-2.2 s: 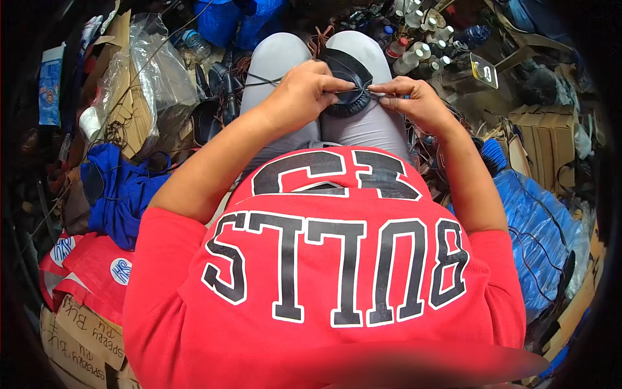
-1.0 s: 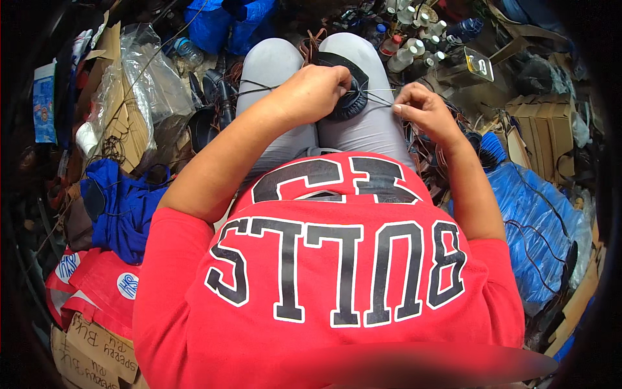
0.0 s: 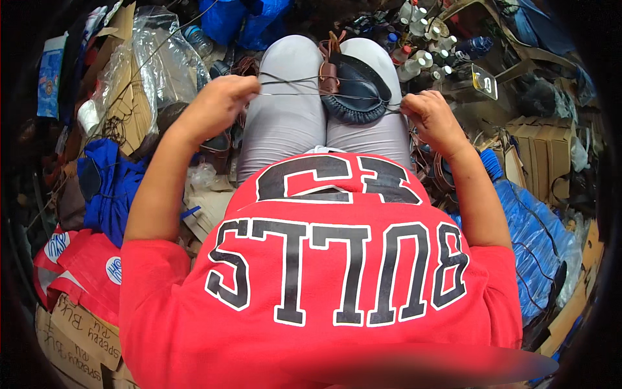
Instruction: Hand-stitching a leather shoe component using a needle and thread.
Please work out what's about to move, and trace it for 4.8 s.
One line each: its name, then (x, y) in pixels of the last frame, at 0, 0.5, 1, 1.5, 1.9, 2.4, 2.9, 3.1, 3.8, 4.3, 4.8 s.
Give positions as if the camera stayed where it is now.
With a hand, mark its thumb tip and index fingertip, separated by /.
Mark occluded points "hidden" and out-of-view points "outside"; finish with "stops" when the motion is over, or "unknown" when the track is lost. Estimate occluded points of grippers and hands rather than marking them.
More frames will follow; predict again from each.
black and brown leather shoe upper: (354, 88) (354, 88) (352, 95) (347, 97) (348, 94) (344, 89) (344, 89) (344, 89) (344, 89) (346, 97) (343, 98)
black stitching thread: (350, 96) (342, 96) (384, 112) (381, 109) (382, 110) (344, 95) (385, 98) (381, 94) (386, 100) (388, 102) (384, 108)
left hand: (250, 98)/(253, 93) (251, 4)/(280, 0) (375, 98)/(369, 90) (375, 94)/(367, 88) (374, 93)/(368, 86) (317, 20)/(331, 41) (263, 82)/(250, 82) (196, 84)/(191, 83) (308, 84)/(319, 61) (364, 93)/(362, 87) (358, 100)/(367, 95)
right hand: (408, 113)/(408, 112) (389, 103)/(388, 101) (403, 123)/(401, 127) (404, 111)/(396, 109) (407, 121)/(399, 120) (411, 66)/(397, 74) (559, 108)/(552, 128) (458, 140)/(448, 131) (427, 116)/(418, 101) (385, 96)/(380, 90) (382, 110)/(376, 102)

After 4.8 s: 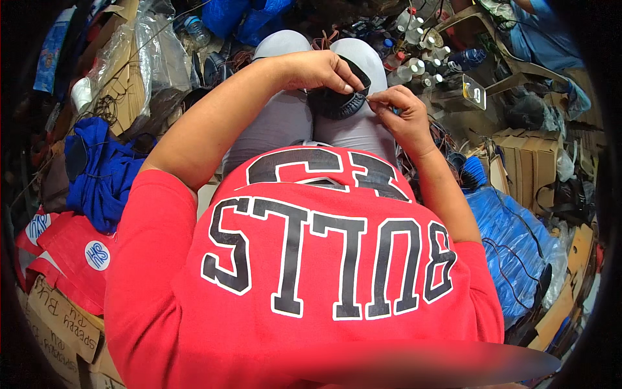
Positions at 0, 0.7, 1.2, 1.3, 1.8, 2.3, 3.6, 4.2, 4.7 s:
black stitching thread: (377, 105) (359, 94) (379, 89) (376, 87) (378, 98) (376, 99) (377, 102) (374, 100) (369, 104)
left hand: (352, 95)/(361, 92) (348, 91)/(357, 81) (304, 41)/(308, 43) (320, 26)/(335, 51) (254, 50)/(261, 37) (365, 87)/(362, 77) (359, 85)/(369, 83) (354, 92)/(364, 86) (320, 91)/(337, 85)
right hand: (375, 107)/(370, 99) (368, 105)/(362, 99) (418, 69)/(405, 71) (427, 65)/(413, 72) (426, 116)/(422, 109) (377, 101)/(391, 108) (385, 101)/(379, 93) (375, 97)/(370, 93) (376, 114)/(369, 101)

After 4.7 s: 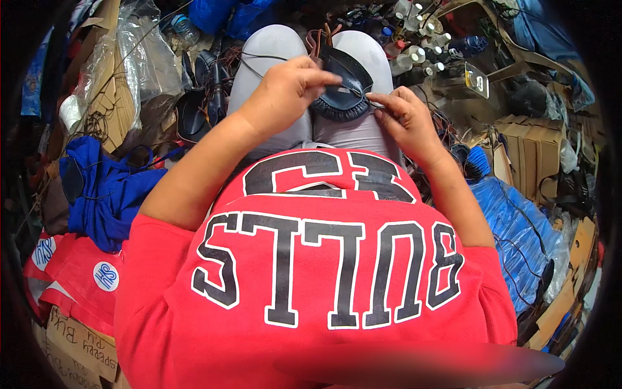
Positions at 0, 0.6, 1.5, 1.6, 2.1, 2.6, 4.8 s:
black and brown leather shoe upper: (343, 85) (343, 85) (344, 83) (343, 83) (345, 83) (343, 83) (322, 72)
black stitching thread: (370, 103) (375, 102) (374, 99) (372, 98) (371, 94) (375, 94) (371, 90)
steel sewing needle: (363, 95) (366, 97) (364, 92) (364, 91) (367, 92) (347, 89) hidden
steel sewing needle: (343, 89) (350, 94) (352, 93) (352, 88) (351, 92) (377, 89) hidden
left hand: (317, 92)/(336, 84) (327, 94)/(341, 90) (333, 95)/(342, 91) (330, 90)/(341, 85) (341, 96)/(345, 88) (335, 87)/(333, 81) (26, 133)/(23, 133)
right hand: (379, 113)/(370, 100) (384, 106)/(369, 96) (381, 107)/(368, 94) (382, 106)/(369, 90) (370, 101)/(365, 91) (385, 93)/(387, 91) (517, 177)/(518, 171)

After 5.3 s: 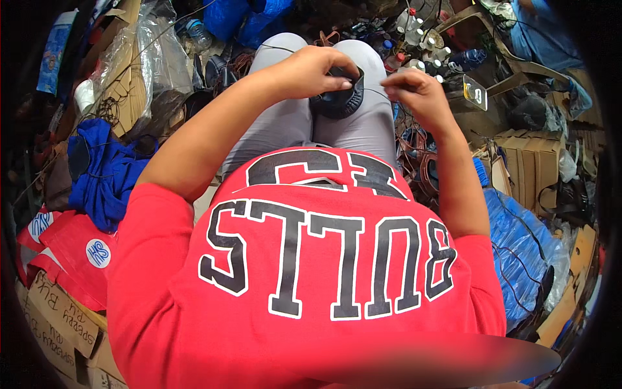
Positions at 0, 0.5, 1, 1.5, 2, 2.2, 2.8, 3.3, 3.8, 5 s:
black and brown leather shoe upper: (338, 89) (340, 94) (343, 96) (337, 98) (336, 85) (336, 85) (336, 85) (340, 82) (341, 49) (313, 51)
black stitching thread: (376, 92) (377, 100) (378, 107) (359, 97) (376, 90) (375, 86) (378, 94) (390, 123) (385, 123) (358, 112)
left hand: (342, 86)/(354, 74) (356, 92)/(356, 88) (352, 97)/(362, 94) (344, 94)/(357, 81) (266, 57)/(267, 50) (284, 20)/(311, 35) (210, 56)/(209, 29) (322, 45)/(308, 39) (296, 18)/(291, 15) (278, 76)/(267, 68)
right hand: (391, 95)/(385, 85) (374, 100)/(370, 93) (378, 109)/(371, 101) (370, 101)/(363, 99) (397, 82)/(394, 81) (431, 65)/(414, 69) (434, 99)/(436, 75) (360, 93)/(365, 76) (362, 91)/(372, 100) (337, 86)/(353, 94)

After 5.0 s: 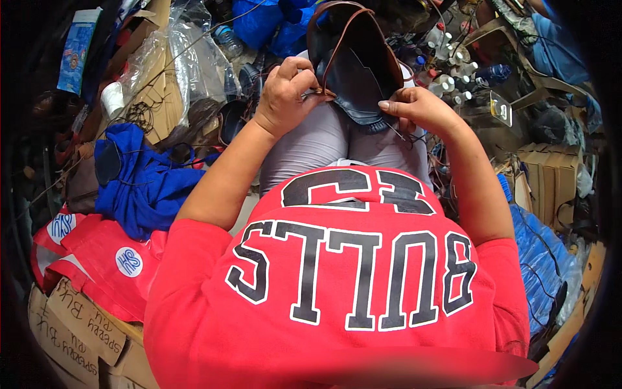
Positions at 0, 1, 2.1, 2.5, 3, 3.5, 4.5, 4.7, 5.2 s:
black and brown leather shoe upper: (356, 70) (379, 81) (385, 86) (383, 84) (383, 85) (380, 97) stops
black stitching thread: (399, 134) (427, 139) (425, 133) (415, 120) (419, 122) (413, 120) (411, 117) stops
left hand: (323, 94)/(313, 87) (333, 96)/(338, 89) (356, 73)/(329, 53) (388, 134)/(387, 117) (389, 135)/(385, 117) (383, 100)/(399, 94) (391, 97)/(399, 96) (389, 97)/(400, 97) (386, 96)/(399, 97)
right hand: (380, 108)/(393, 115) (407, 115)/(414, 123) (404, 108)/(412, 114) (411, 100)/(423, 110) (446, 138)/(459, 145) (462, 118)/(461, 90) (420, 112)/(417, 107) (414, 113)/(413, 109) (412, 117)/(412, 113)

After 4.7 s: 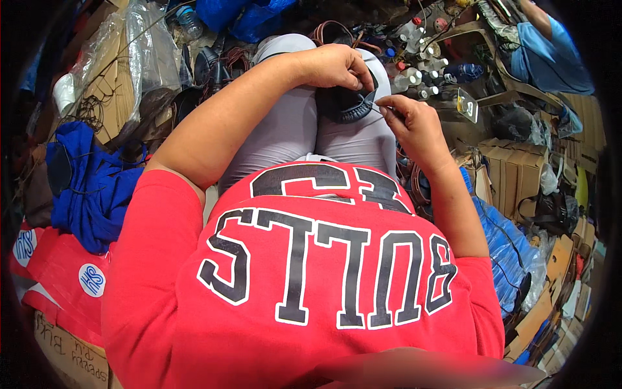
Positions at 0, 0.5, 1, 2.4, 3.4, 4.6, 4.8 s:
black and brown leather shoe upper: (346, 92) (347, 92) (350, 93) (355, 84) stops
black stitching thread: (378, 112) (377, 114) (383, 115) (334, 98) (376, 114) (277, 72) (275, 71)
steel sewing needle: hidden hidden hidden (317, 75) (358, 102) stops
left hand: (358, 90)/(369, 91) (354, 89)/(368, 91) (360, 98)/(372, 95) (307, 64)/(318, 58) (340, 98)/(352, 96) (353, 96)/(362, 95) (349, 101)/(357, 98)
right hand: (384, 110)/(383, 106) (382, 114)/(382, 109) (393, 115)/(381, 105) (387, 127)/(377, 112) (394, 121)/(375, 107) (393, 120)/(371, 107) (386, 122)/(372, 107)

